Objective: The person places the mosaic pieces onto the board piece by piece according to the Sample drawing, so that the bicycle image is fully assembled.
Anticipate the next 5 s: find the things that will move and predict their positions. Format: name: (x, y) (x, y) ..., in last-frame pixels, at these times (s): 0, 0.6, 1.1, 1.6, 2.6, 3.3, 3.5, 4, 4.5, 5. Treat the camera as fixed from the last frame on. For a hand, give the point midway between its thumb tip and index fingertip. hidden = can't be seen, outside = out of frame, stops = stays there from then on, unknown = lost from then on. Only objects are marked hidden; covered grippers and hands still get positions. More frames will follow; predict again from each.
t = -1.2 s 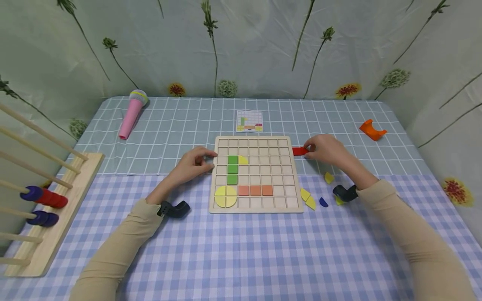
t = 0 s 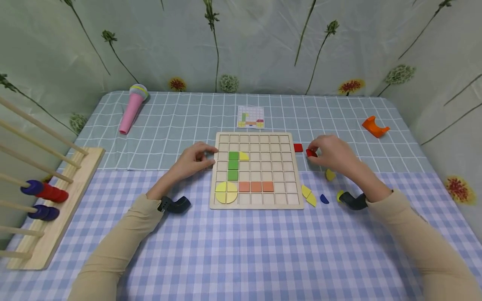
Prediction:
red quarter-circle tile: (311, 153) (291, 169) (280, 176) stops
red square tile: (298, 148) (298, 148) (298, 148) (298, 148) (298, 148) (298, 148) (298, 147) (298, 148) (303, 149) (309, 158)
right hand: (308, 156) (289, 172) (279, 178) (278, 180) (285, 169) (300, 148) (300, 146) (299, 147) (303, 150) (308, 160)

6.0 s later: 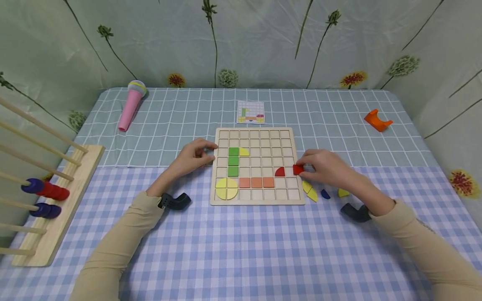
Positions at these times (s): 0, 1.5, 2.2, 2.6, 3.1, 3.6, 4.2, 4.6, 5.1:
yellow quarter-circle tile: hidden hidden (330, 169) (331, 170) (325, 170) (308, 174) (289, 181) (284, 182) (282, 183)
right hand: (297, 171) (314, 167) (329, 169) (328, 172) (324, 172) (306, 176) (287, 183) (282, 184) (281, 185)

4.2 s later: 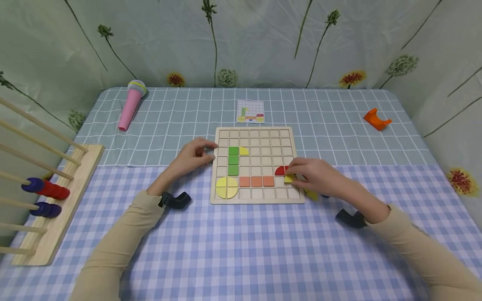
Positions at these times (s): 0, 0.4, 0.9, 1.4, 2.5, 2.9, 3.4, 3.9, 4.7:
yellow quarter-circle tile: (313, 196) (313, 196) (313, 196) (313, 196) (313, 196) (313, 196) (313, 195) (312, 195) (300, 190)
right hand: (287, 182) (282, 183) (281, 184) (279, 185) (312, 183) (318, 189) (311, 198) (306, 198) (295, 194)

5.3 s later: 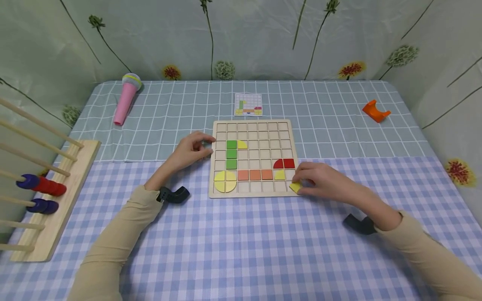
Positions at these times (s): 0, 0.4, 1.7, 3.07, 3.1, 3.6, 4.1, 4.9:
yellow quarter-circle tile: hidden hidden (305, 174) (297, 173) (297, 173) (291, 173) stops
right hand: (294, 190) (293, 188) (306, 175) (296, 177) (296, 176) (291, 176) (290, 177) (320, 170)

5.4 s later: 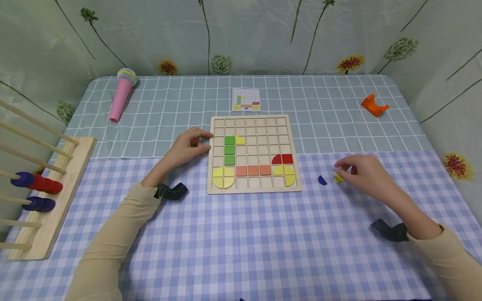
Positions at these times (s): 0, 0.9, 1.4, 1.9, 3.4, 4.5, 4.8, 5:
yellow quarter-circle tile: (339, 178) (331, 175) (326, 173) (311, 175) (279, 179) stops
right hand: (335, 171) (332, 179) (326, 176) (311, 179) (279, 181) (278, 183) (279, 182) (284, 178)

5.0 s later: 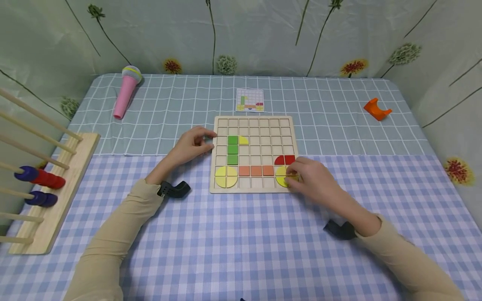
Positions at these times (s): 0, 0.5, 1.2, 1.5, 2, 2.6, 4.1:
small blue semicircle tile: hidden hidden (323, 181) (323, 181) (319, 181) (298, 179) (260, 180)
right hand: (287, 179) (316, 175) (327, 186) (323, 186) (318, 184) (297, 182) (260, 182)

